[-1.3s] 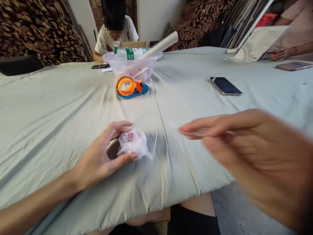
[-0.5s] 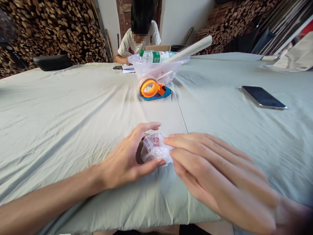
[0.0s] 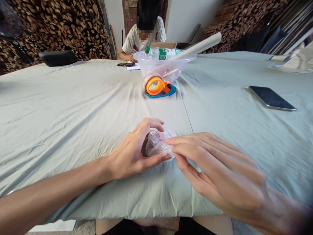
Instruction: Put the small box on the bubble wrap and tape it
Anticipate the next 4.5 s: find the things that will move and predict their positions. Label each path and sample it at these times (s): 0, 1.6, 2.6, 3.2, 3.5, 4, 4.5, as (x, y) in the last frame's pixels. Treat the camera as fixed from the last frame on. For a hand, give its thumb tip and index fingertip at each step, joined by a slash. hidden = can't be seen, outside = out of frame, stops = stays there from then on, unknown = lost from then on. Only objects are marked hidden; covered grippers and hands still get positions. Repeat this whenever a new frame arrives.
clear bubble wrap sheet: (158, 144) (164, 141) (158, 131) (161, 131) (161, 131) (159, 132) (161, 138)
left hand: (168, 155)/(164, 132) (166, 152)/(163, 144) (164, 130)/(155, 130) (164, 134)/(166, 127) (166, 135)/(169, 127) (166, 138)/(163, 129) (167, 148)/(164, 138)
right hand: (176, 148)/(171, 153) (177, 169)/(166, 165) unknown

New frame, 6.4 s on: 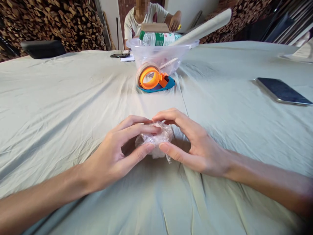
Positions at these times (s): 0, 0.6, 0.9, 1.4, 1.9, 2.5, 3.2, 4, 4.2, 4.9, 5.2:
clear bubble wrap sheet: (156, 138) (156, 138) (155, 139) (155, 139) (154, 138) (155, 136) (146, 124) (147, 123) (157, 130) stops
left hand: (154, 144)/(162, 133) (149, 143)/(158, 137) (150, 146)/(155, 143) (146, 142)/(155, 136) (150, 148)/(154, 122) (154, 143)/(161, 119) (151, 134)/(154, 102) (146, 133)/(151, 102) (141, 134)/(172, 112) (141, 138)/(156, 136) (138, 140)/(161, 139)
right hand: (157, 145)/(152, 122) (154, 143)/(155, 123) (153, 149)/(154, 122) (153, 148)/(156, 122) (153, 149)/(154, 122) (160, 130)/(154, 119) (162, 128)/(152, 114) (166, 126)/(154, 98) (165, 133)/(153, 107) (167, 124)/(158, 124) (168, 125)/(162, 126)

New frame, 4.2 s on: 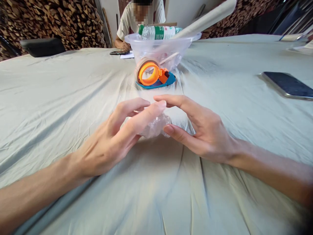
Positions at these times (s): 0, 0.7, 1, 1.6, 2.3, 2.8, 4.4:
clear bubble wrap sheet: (154, 125) (156, 129) (156, 128) (158, 130) (157, 131) (159, 131) hidden
left hand: (139, 131)/(169, 105) (139, 134)/(155, 132) (136, 137)/(160, 135) (136, 145)/(164, 142) (137, 145)/(165, 146) (141, 154)/(161, 148) unknown
right hand: (163, 128)/(151, 102) (166, 120)/(156, 119) (167, 121)/(161, 122) (167, 119)/(157, 121) (172, 114)/(167, 119) (170, 119)/(174, 126) unknown

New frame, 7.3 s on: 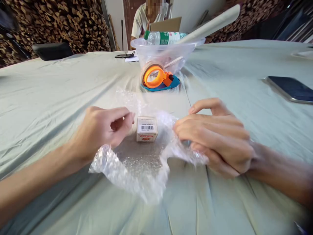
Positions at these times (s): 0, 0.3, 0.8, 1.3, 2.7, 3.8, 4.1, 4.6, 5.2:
clear bubble wrap sheet: (144, 153) (143, 162) (151, 159) (150, 149) (165, 145) (164, 141) (164, 140) stops
small white box with red logo: (147, 129) (147, 129) (147, 129) (147, 129) (147, 129) (159, 112) (160, 112) (172, 98) (179, 89)
right hand: (190, 142)/(178, 145) (165, 137)/(172, 133) (173, 154)/(179, 144) (174, 173)/(181, 165) (168, 141)/(167, 104) (169, 132)/(154, 120) (173, 127)/(157, 118) (177, 116)/(172, 88) (191, 104)/(181, 81)

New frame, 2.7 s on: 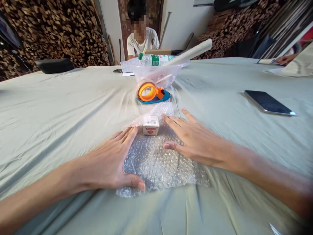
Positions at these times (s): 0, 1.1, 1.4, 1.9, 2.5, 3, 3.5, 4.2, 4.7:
clear bubble wrap sheet: (157, 153) (157, 150) (156, 149) (156, 150) (155, 148) stops
small white box with red logo: (151, 126) (151, 125) (151, 125) (159, 114) (165, 106) (182, 107) (191, 110) (191, 117) (178, 115)
left hand: (153, 190)/(144, 127) (146, 156)/(140, 128) (145, 155)/(139, 129) (144, 154)/(139, 129) (144, 153)/(139, 129) (140, 153)/(140, 130) (138, 155)/(139, 131) (139, 154)/(140, 130) (143, 159)/(140, 129)
right hand: (159, 150)/(159, 115) (160, 142)/(147, 130) (163, 137)/(149, 130) (165, 129)/(160, 105) (176, 118)/(167, 99) (174, 108)/(176, 98) (182, 116)/(188, 104) (195, 123)/(182, 108) (224, 137)/(210, 113)

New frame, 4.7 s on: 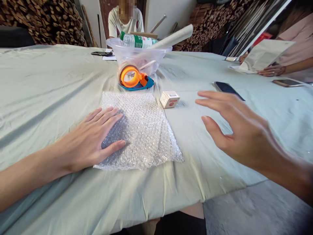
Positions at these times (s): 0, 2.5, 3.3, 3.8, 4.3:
left hand: (126, 143)/(123, 116) (110, 133)/(123, 132) unknown

